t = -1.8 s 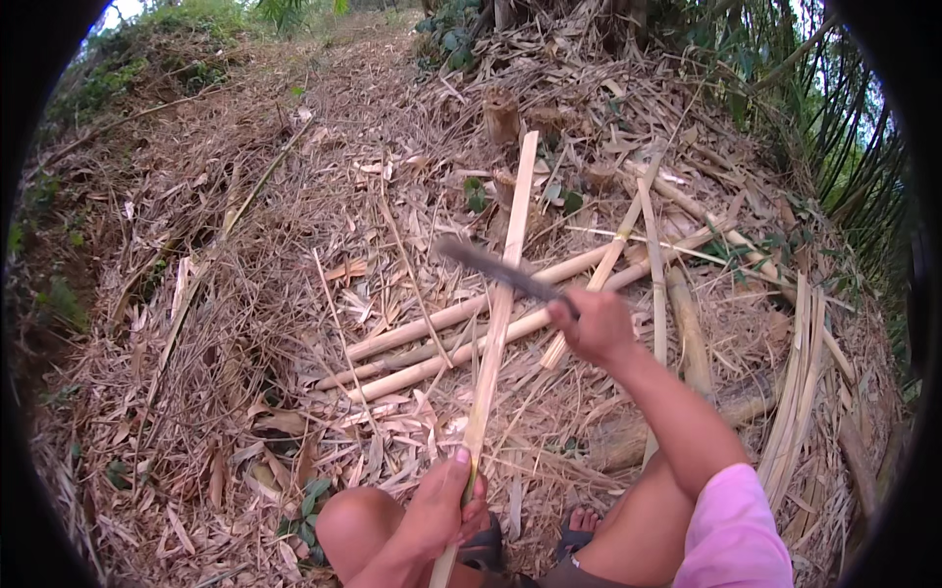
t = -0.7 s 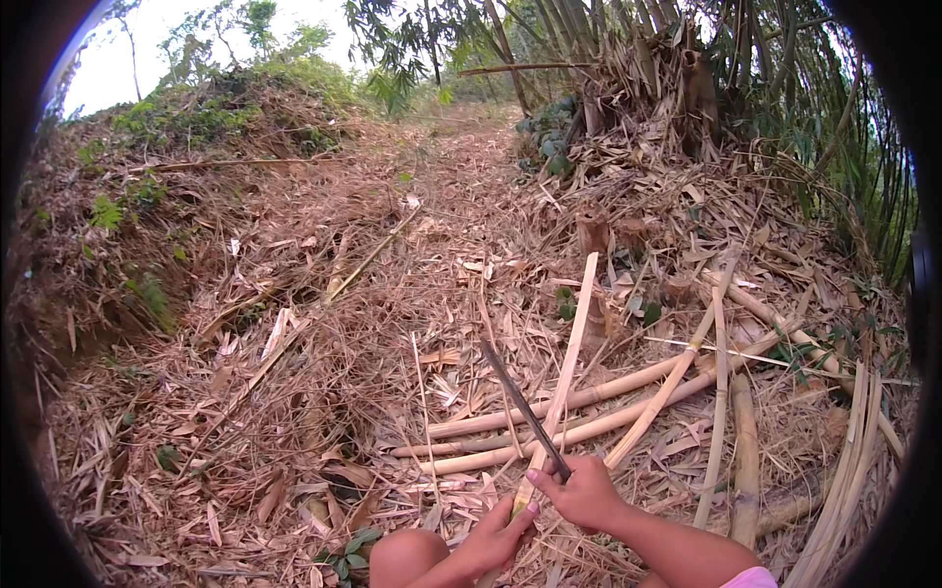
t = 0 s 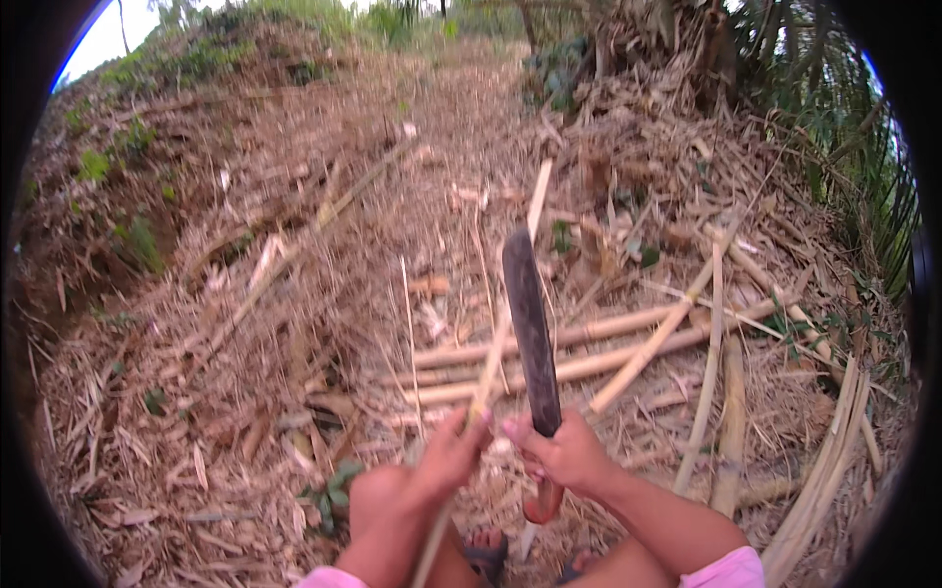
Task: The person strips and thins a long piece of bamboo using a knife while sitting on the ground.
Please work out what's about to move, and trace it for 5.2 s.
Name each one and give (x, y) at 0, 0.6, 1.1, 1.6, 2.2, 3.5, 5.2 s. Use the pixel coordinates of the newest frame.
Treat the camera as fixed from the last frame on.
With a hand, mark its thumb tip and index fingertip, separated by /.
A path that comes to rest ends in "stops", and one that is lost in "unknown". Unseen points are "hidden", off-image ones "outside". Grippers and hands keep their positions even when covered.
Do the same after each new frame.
machete with reddish handle: (537, 367) (544, 383) (574, 338) (630, 320) (549, 346) (679, 295) (541, 369)
long flat bamboo strip with green node: (490, 367) (461, 372) (522, 383) (560, 362) (363, 202) (417, 400) (541, 385)
left hand: (488, 411)/(494, 419) (447, 371)/(478, 378) (510, 382)/(521, 387) (509, 423)/(520, 455) (329, 152)/(353, 158) (364, 411)/(346, 445) (508, 434)/(513, 460)
right hand: (509, 425)/(521, 447) (519, 397)/(504, 418) (537, 383)/(538, 386) (587, 339)/(590, 356) (501, 397)/(509, 381) (664, 306)/(662, 297) (563, 396)/(606, 385)

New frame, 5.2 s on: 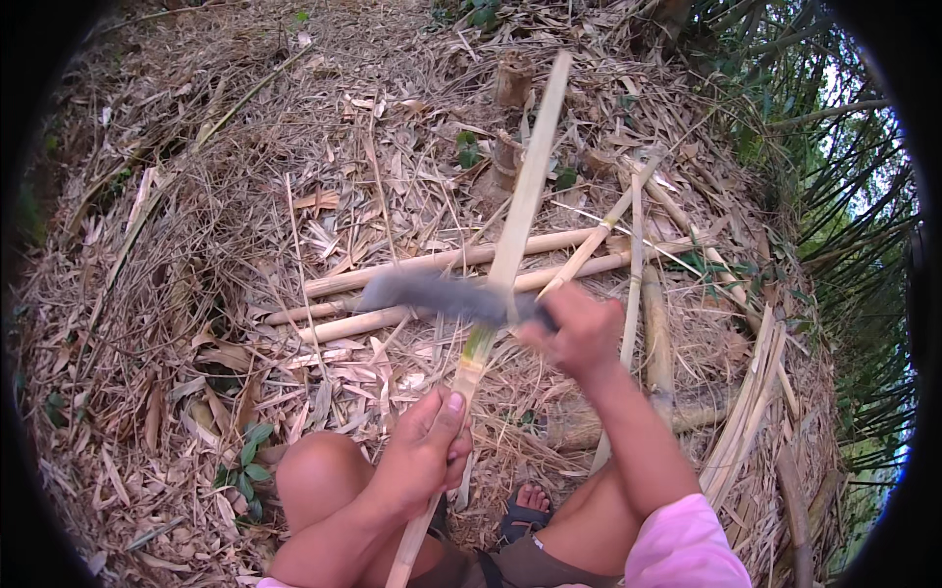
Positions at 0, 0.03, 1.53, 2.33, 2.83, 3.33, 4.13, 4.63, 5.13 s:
machete with reddish handle: (477, 301) (503, 279) (668, 242) (446, 312) (461, 343) (527, 265) (525, 294) (537, 291) (451, 364)
long flat bamboo strip with green node: (487, 323) (495, 323) (533, 394) (473, 276) (476, 291) (491, 311) (496, 316) (499, 328) (470, 330)
left hand: (455, 389)/(464, 418) (458, 392)/(466, 420) (405, 550)/(404, 575) (444, 305)/(462, 340) (436, 356)/(448, 406) (438, 380)/(459, 419) (444, 403)/(454, 441) (442, 403)/(455, 445) (451, 387)/(454, 424)
right hand: (510, 333)/(553, 318) (524, 316)/(564, 305) (675, 254)/(656, 280) (476, 339)/(514, 312) (479, 365)/(532, 327) (532, 292)/(567, 284) (536, 316)/(575, 286) (546, 309)/(583, 281) (479, 352)/(523, 327)

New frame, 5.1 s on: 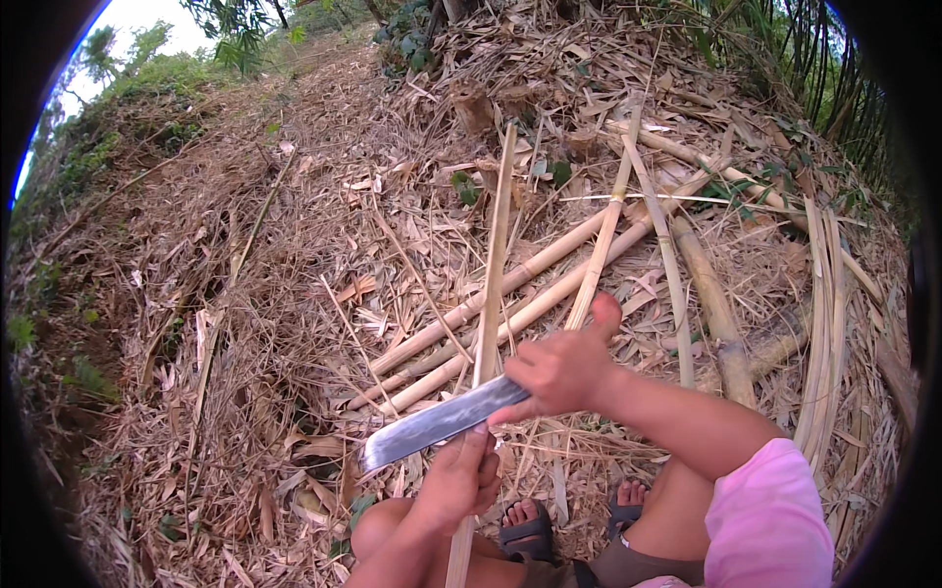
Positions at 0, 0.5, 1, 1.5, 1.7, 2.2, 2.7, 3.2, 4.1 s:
machete with reddish handle: (483, 401) (486, 383) (578, 222) (596, 224) (577, 265) (640, 211) (681, 187) (503, 288) (478, 405)
long flat bamboo strip with green node: (484, 367) (486, 359) (538, 382) (543, 404) (534, 397) (556, 406) (578, 389) (468, 325) (473, 341)
left hand: (482, 423)/(494, 454) (486, 418)/(496, 448) (513, 455)/(513, 484) (515, 489)/(511, 518) (514, 485)/(511, 517) (510, 504)/(505, 528) (508, 497)/(501, 526) (458, 400)/(492, 403) (468, 411)/(487, 430)
right hand: (504, 382)/(542, 344) (501, 385)/(546, 354) (585, 243)/(614, 251) (606, 240)/(632, 248) (601, 259)/(625, 256) (647, 229)/(663, 241) (688, 204)/(693, 233) (524, 307)/(556, 298) (500, 406)/(542, 357)

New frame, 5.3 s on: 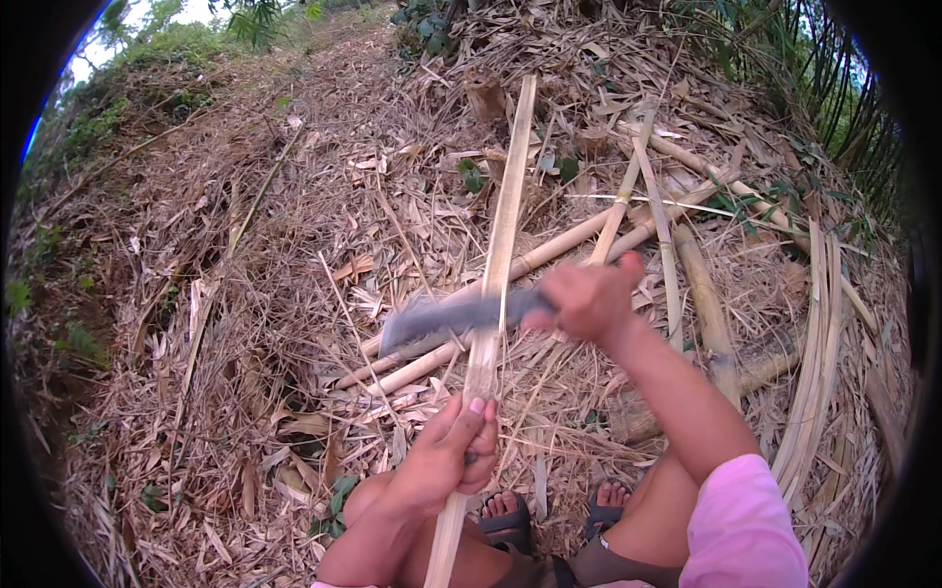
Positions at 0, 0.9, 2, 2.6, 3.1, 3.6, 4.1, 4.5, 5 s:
machete with reddish handle: (500, 309) (529, 309) (698, 225) (477, 312) (501, 295) (462, 377) (520, 284) (528, 257) (495, 321)
long flat bamboo strip with green node: (484, 345) (509, 367) (564, 385) (477, 324) (482, 349) (477, 350) (494, 345) (496, 345) (480, 353)
left hand: (484, 404)/(497, 422) (475, 460)/(487, 475) (443, 559)/(448, 572) (467, 388)/(482, 382) (480, 419)/(492, 432) (480, 436)/(487, 443) (477, 437)/(484, 444) (484, 433)/(490, 442) (467, 457)/(472, 466)
right hand: (536, 309)/(574, 284) (572, 278)/(597, 269) (700, 236)/(695, 267) (494, 326)/(530, 318) (503, 336)/(542, 320) (485, 377)/(527, 348) (511, 330)/(552, 308) (537, 286)/(570, 275) (522, 304)/(556, 291)

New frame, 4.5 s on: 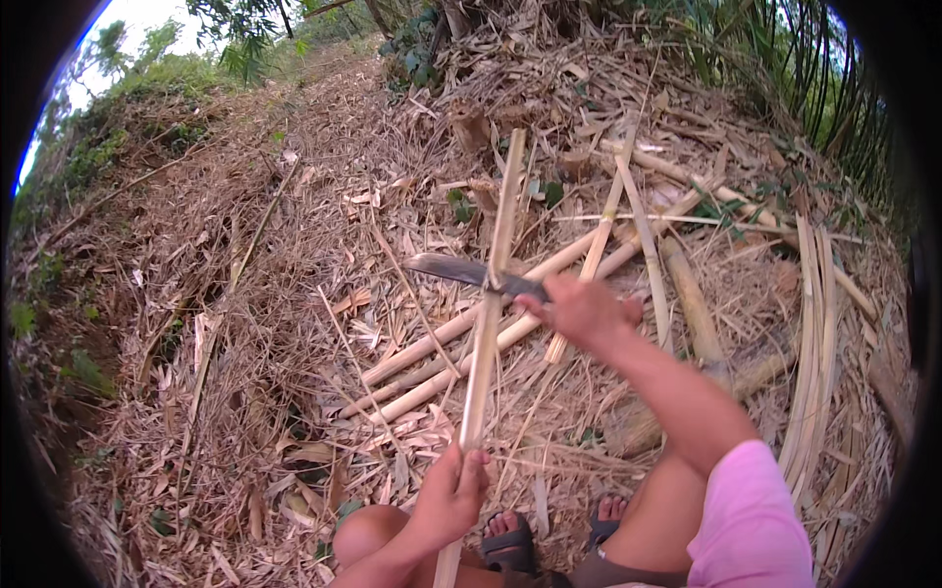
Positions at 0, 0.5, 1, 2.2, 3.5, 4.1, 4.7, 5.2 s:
machete with reddish handle: (509, 284) (482, 346) (559, 261) (507, 314) (469, 279) (436, 426) (461, 395) (463, 354)
long flat bamboo strip with green node: (481, 367) (468, 376) (483, 428) (427, 402) (468, 349) (433, 357) (447, 358) (475, 367)
left hand: (474, 450)/(480, 459) (460, 474)/(465, 483) (446, 552)/(456, 564) (393, 527)/(414, 528) (444, 407)/(467, 412) (427, 420)/(453, 440) (440, 412)/(464, 436) (462, 427)/(481, 448)
right hand: (517, 311)/(552, 298) (506, 328)/(540, 314) (542, 287)/(569, 289) (481, 259)/(486, 301) (488, 302)/(494, 319) (450, 443)/(482, 394) (471, 399)/(503, 353) (478, 361)/(516, 325)

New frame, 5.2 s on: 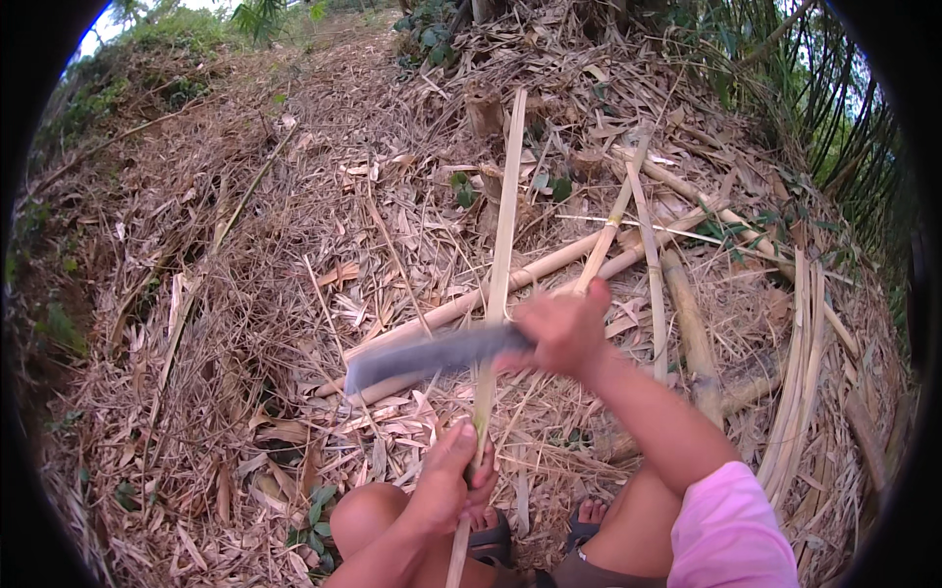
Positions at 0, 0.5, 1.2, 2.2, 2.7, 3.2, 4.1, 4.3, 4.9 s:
machete with reddish handle: (474, 345) (618, 217) (718, 230) (484, 330) (437, 448) (458, 343) (460, 364) (442, 439) (554, 235)
long flat bamboo strip with green node: (489, 360) (542, 383) (583, 419) (468, 353) (461, 365) (450, 371) (457, 338) (464, 348) (499, 379)
left hand: (469, 423)/(488, 447) (495, 467)/(503, 492) (493, 512)/(491, 536) (442, 411)/(478, 407) (441, 430)/(463, 438) (444, 443)/(468, 458) (437, 441)/(457, 458) (438, 449)/(457, 466) (460, 457)/(477, 479)
right hand: (492, 354)/(530, 320) (624, 233)/(635, 246) (721, 234)/(705, 268) (496, 359)/(523, 278) (457, 466)/(474, 384) (485, 364)/(520, 335) (488, 373)/(518, 349) (467, 448)/(496, 399) (562, 255)/(583, 264)

